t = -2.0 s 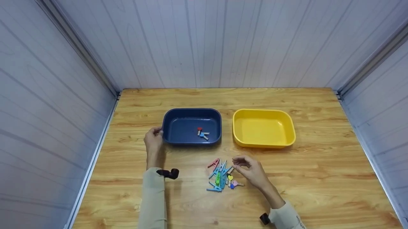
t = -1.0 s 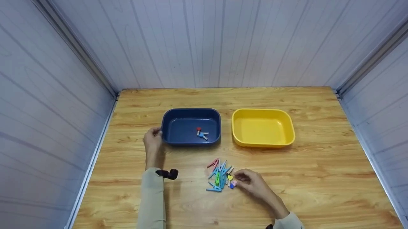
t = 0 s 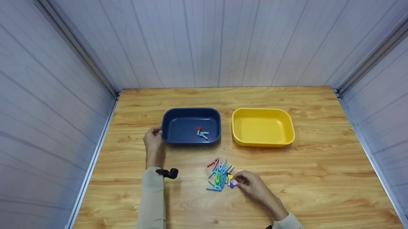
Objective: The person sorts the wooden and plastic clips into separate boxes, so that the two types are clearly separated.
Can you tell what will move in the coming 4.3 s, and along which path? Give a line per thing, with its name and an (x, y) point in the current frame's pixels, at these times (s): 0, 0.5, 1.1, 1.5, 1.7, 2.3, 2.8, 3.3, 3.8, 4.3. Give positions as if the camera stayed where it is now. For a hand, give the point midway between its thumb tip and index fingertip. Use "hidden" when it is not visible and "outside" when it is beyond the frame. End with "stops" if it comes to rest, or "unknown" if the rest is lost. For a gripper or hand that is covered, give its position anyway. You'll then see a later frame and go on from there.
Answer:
wooden clip with pink heart: (236, 183) (236, 180) (237, 173) (235, 168) (234, 165) (233, 158) (229, 149) (225, 143) (219, 138) (215, 134)
right hand: (232, 180) (234, 179) (236, 171) (235, 165) (234, 163) (232, 155) (227, 147) (224, 141) (219, 137) (214, 131)

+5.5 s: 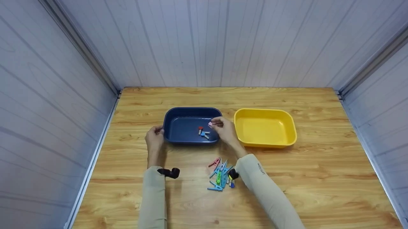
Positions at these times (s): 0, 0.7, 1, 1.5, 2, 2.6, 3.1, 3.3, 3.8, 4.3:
wooden clip with pink heart: (211, 124) (210, 136) stops
right hand: (209, 122) (213, 123) (216, 125) (221, 128) (225, 133) (230, 143) (230, 154) (230, 156) (229, 162) (230, 164)

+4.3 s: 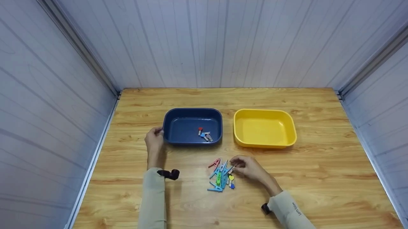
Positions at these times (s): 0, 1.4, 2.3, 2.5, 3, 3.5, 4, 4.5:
small wooden clip: (232, 170) (233, 171) (234, 164) (232, 162) (229, 157) (222, 146) (219, 138) (214, 133)
right hand: (230, 164) (233, 166) (234, 159) (233, 157) (229, 152) (224, 142) (221, 134) (216, 130)

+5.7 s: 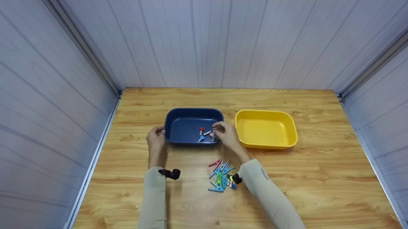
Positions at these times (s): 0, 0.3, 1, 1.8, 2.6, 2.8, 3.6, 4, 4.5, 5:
right hand: (211, 128) (213, 129) (218, 132) (227, 144) (230, 161) (230, 164) (229, 174) (228, 176) (230, 175) (233, 174)

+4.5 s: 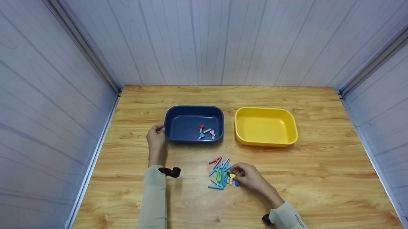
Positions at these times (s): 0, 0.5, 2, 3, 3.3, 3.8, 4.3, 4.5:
wooden clip with dark blue heart: (237, 183) (239, 181) (238, 174) (233, 164) (230, 161) (226, 152) (221, 142) (219, 137)
right hand: (230, 173) (233, 172) (234, 164) (230, 155) (227, 151) (223, 143) (218, 133) (216, 129)

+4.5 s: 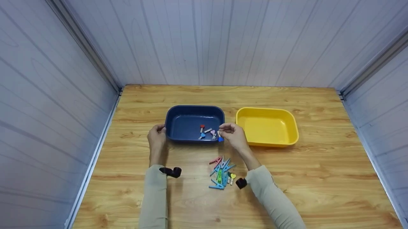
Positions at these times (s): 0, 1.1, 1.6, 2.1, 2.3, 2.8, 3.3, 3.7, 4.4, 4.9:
wooden clip with dark blue heart: (220, 137) (212, 127) (211, 126) (205, 130) stops
right hand: (217, 129) (209, 119) (208, 118) (208, 118) (208, 119) (209, 123) (211, 126) (215, 129) (225, 135) (229, 140)

